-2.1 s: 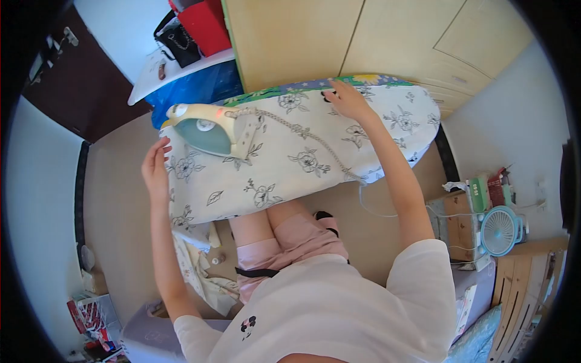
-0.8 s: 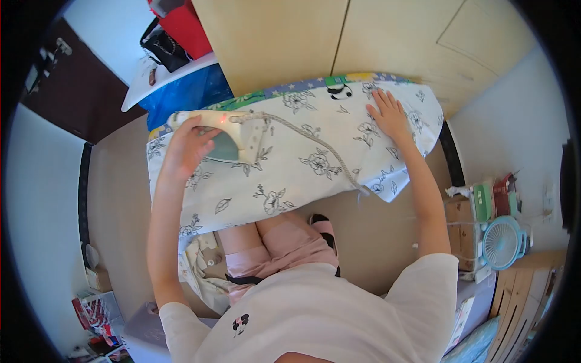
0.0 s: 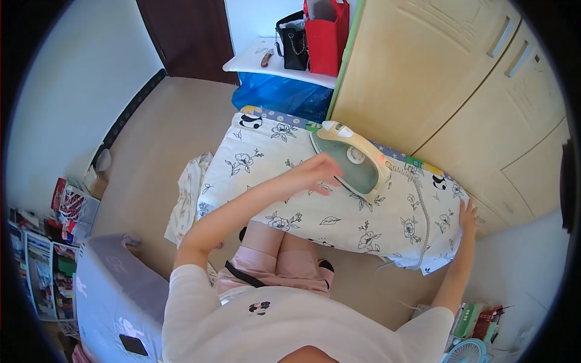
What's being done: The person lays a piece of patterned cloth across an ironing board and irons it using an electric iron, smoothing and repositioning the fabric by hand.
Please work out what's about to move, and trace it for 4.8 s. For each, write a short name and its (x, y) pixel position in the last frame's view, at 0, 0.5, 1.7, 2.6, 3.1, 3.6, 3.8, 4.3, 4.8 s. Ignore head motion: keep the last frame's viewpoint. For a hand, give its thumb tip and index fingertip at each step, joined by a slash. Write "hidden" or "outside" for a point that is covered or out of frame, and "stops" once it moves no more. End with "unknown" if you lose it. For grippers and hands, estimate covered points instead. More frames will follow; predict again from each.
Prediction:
cream and green electric iron: (352, 162) (352, 162) (343, 169) (341, 162) (339, 159) (332, 154) (329, 163) (327, 160) (326, 158)
left hand: (334, 176)/(337, 170) (236, 195)/(240, 174) unknown
right hand: (462, 202)/(471, 199) (430, 153)/(434, 146) (338, 156)/(348, 145) (335, 150)/(349, 139) (330, 145)/(346, 138) (323, 139)/(341, 134) (323, 147)/(339, 138) (322, 142)/(340, 137) (320, 142)/(339, 135)

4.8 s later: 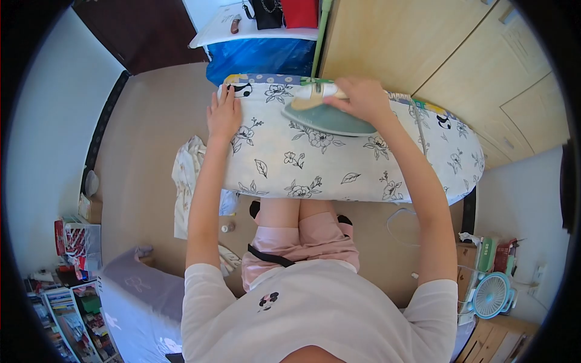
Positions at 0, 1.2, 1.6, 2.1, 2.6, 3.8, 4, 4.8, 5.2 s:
cream and green electric iron: (332, 113) (332, 112) (357, 95) (382, 115) (320, 107) (311, 102) (313, 102) (365, 107) (376, 112)
white floral patterned cloth: (336, 152) (336, 152) (336, 152) (336, 152) (336, 152) (348, 147) (348, 147) (336, 152) (332, 142)
right hand: (328, 96)/(344, 86) (329, 99)/(340, 84) (351, 78)/(364, 71) (386, 85)/(383, 89) (318, 76)/(317, 78) (411, 126)/(419, 113) (415, 126)/(423, 113) (450, 129)/(454, 118) (456, 130)/(460, 119)

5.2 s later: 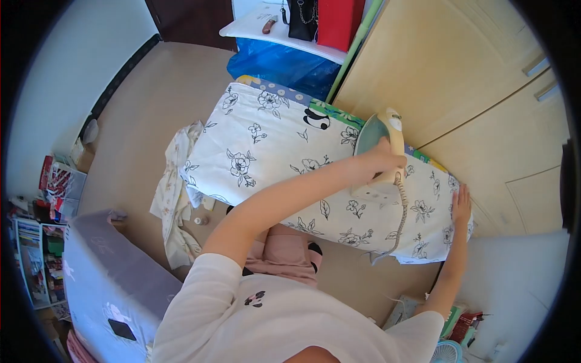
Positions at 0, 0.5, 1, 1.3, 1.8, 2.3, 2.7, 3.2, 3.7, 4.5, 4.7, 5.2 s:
cream and green electric iron: (379, 156) (380, 150) (359, 151) (354, 148) stops
white floral patterned cloth: (327, 172) (326, 176) (332, 193) (331, 192) (331, 191) (331, 191) (325, 188) (278, 167) (279, 160) (278, 159) (291, 164) (283, 163)
left hand: (404, 162)/(394, 142) (407, 157)/(394, 143) (386, 150)/(380, 145) (380, 144)/(373, 138) (354, 118)/(354, 120) (271, 125)/(275, 103) stops
right hand: (455, 194)/(463, 184) (415, 174)/(427, 165) (415, 174)/(427, 164) unknown

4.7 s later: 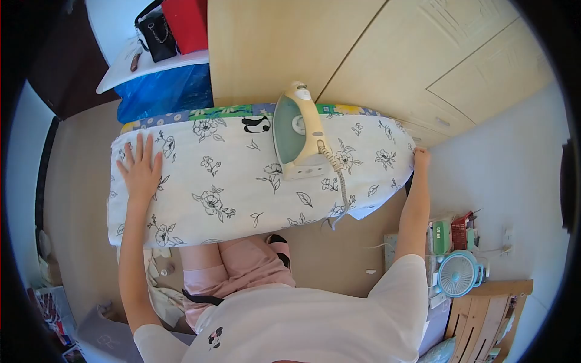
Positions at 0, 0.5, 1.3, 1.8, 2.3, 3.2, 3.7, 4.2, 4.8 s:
white floral patterned cloth: (252, 176) (245, 178) (226, 179) (229, 177) (230, 184) (244, 174) (237, 182) (238, 179) (237, 171)
left hand: (158, 157)/(148, 137) (159, 158)/(147, 137) (114, 182)/(117, 186) (114, 164)/(111, 160) (184, 167)/(175, 141) unknown
right hand: (416, 147)/(416, 150) (380, 131)/(387, 122) (360, 133)/(368, 122) unknown

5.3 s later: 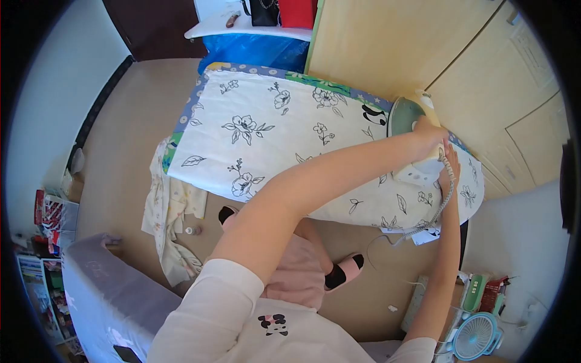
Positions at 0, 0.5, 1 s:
left hand: (451, 139)/(443, 134) (441, 132)/(434, 126) (440, 130)/(428, 124)

